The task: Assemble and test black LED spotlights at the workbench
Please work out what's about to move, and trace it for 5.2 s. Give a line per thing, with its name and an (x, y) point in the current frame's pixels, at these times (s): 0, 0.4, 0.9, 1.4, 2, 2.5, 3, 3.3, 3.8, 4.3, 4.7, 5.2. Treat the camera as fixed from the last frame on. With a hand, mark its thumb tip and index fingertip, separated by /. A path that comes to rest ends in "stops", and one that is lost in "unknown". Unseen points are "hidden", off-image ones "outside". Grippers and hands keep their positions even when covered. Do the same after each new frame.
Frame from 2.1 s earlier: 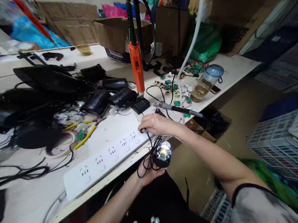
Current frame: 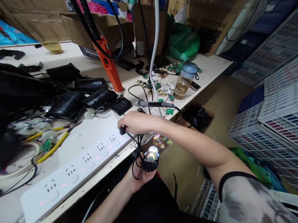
right hand: (128, 128)/(119, 131) (128, 129)/(120, 132) (127, 128)/(120, 131) (122, 132)/(122, 131) (124, 131)/(123, 132) (151, 144)/(137, 139) (164, 151)/(162, 151) (160, 154)/(157, 153) (160, 153)/(155, 153) stops

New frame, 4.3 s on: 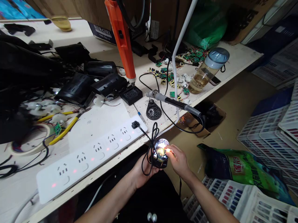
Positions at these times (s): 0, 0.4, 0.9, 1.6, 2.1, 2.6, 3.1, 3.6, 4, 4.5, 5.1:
black LED spotlight with power cord: (160, 154) (160, 154) (158, 154) (159, 154) (158, 155) (157, 155) (157, 155) (158, 154) (157, 154) (158, 155) (148, 168)
left hand: (155, 146)/(161, 155) (155, 147)/(161, 155) (154, 148)/(160, 154) (155, 148)/(161, 154) (154, 149)/(160, 155) (152, 149)/(159, 155) (154, 148)/(159, 155) (154, 148)/(158, 155) (154, 147)/(158, 154) (152, 149)/(154, 155) (141, 154)/(141, 165)
right hand: (168, 150)/(163, 150) (168, 151)/(162, 150) (166, 150)/(161, 150) (167, 150)/(161, 149) (166, 150)/(161, 150) (166, 151)/(160, 151) (165, 151)/(161, 150) (167, 150)/(161, 150) (168, 152)/(161, 150) (173, 145)/(163, 139) (133, 127)/(133, 127)

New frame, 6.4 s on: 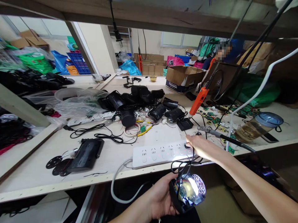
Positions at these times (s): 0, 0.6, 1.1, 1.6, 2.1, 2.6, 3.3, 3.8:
black LED spotlight with power cord: (187, 192) (171, 170) (109, 123) (123, 140) (116, 138) (126, 138) stops
LED module with patterned disc: hidden hidden (110, 120) (127, 135) (119, 134) (129, 133) (131, 133) (128, 133)
left hand: (176, 173)/(186, 191) (163, 152)/(170, 164) (100, 124)/(109, 120) (114, 138)/(119, 133) (111, 138)/(117, 134) (121, 134)/(126, 134) (119, 137)/(124, 133) (118, 139)/(123, 134)
right hand: (192, 145)/(190, 146) (186, 126)/(186, 128) (154, 122)/(148, 123) (147, 123)/(141, 122) (129, 131)/(121, 128) (140, 124)/(137, 127) (137, 128)/(135, 130) (135, 129)/(129, 126)

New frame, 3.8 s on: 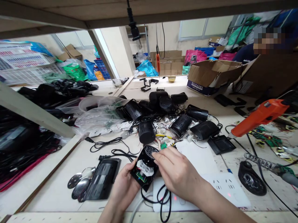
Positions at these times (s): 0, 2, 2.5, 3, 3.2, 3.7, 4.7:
black LED spotlight with power cord: (145, 168) hidden (138, 163) (140, 163) (143, 162) (145, 159) (142, 156)
LED module with patterned disc: (149, 160) hidden (140, 159) (141, 160) (144, 158) (144, 157) (167, 156)
black square plastic tray: (221, 144) (210, 149) (193, 161) (191, 155) stops
right hand: (159, 162)/(151, 156) (209, 152)/(213, 156) (194, 157)/(198, 166) (203, 143)/(205, 145) (183, 155)/(181, 158) (152, 160)/(151, 165) (174, 155)/(173, 162)

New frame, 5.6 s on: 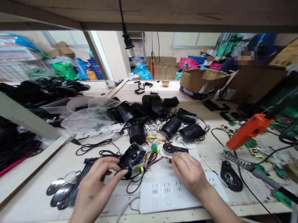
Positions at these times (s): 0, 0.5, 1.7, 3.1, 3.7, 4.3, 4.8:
LED module with patterned disc: (168, 150) (180, 153) (178, 157) (180, 160) stops
orange electric screwdriver: (249, 131) (249, 131) (226, 127) (218, 125) (241, 125) stops
left hand: (126, 169)/(121, 173) (176, 162)/(177, 145) (183, 165)/(183, 153) unknown
right hand: (175, 159)/(171, 161) (189, 160)/(184, 165) (211, 129)/(223, 122) (206, 128)/(218, 121) (273, 194)/(292, 162) unknown

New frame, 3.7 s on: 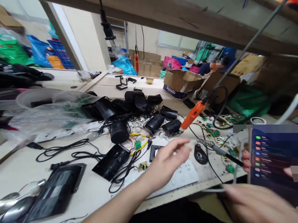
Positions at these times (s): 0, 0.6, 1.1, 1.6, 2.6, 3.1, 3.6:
smartphone: (274, 162) (266, 166) (259, 176) (226, 184) (206, 188) (204, 187) (201, 185)
left hand: (190, 149)/(190, 144) (249, 127)/(263, 144) (243, 138)/(268, 152) (220, 148)/(233, 157) (196, 157)/(208, 162) (192, 155)/(204, 160) (190, 153)/(202, 156)
right hand: (223, 166)/(235, 143) outside (252, 201)/(265, 183) (234, 190)/(221, 182) (217, 198)/(205, 186) (215, 196)/(203, 180) (216, 196)/(201, 180)

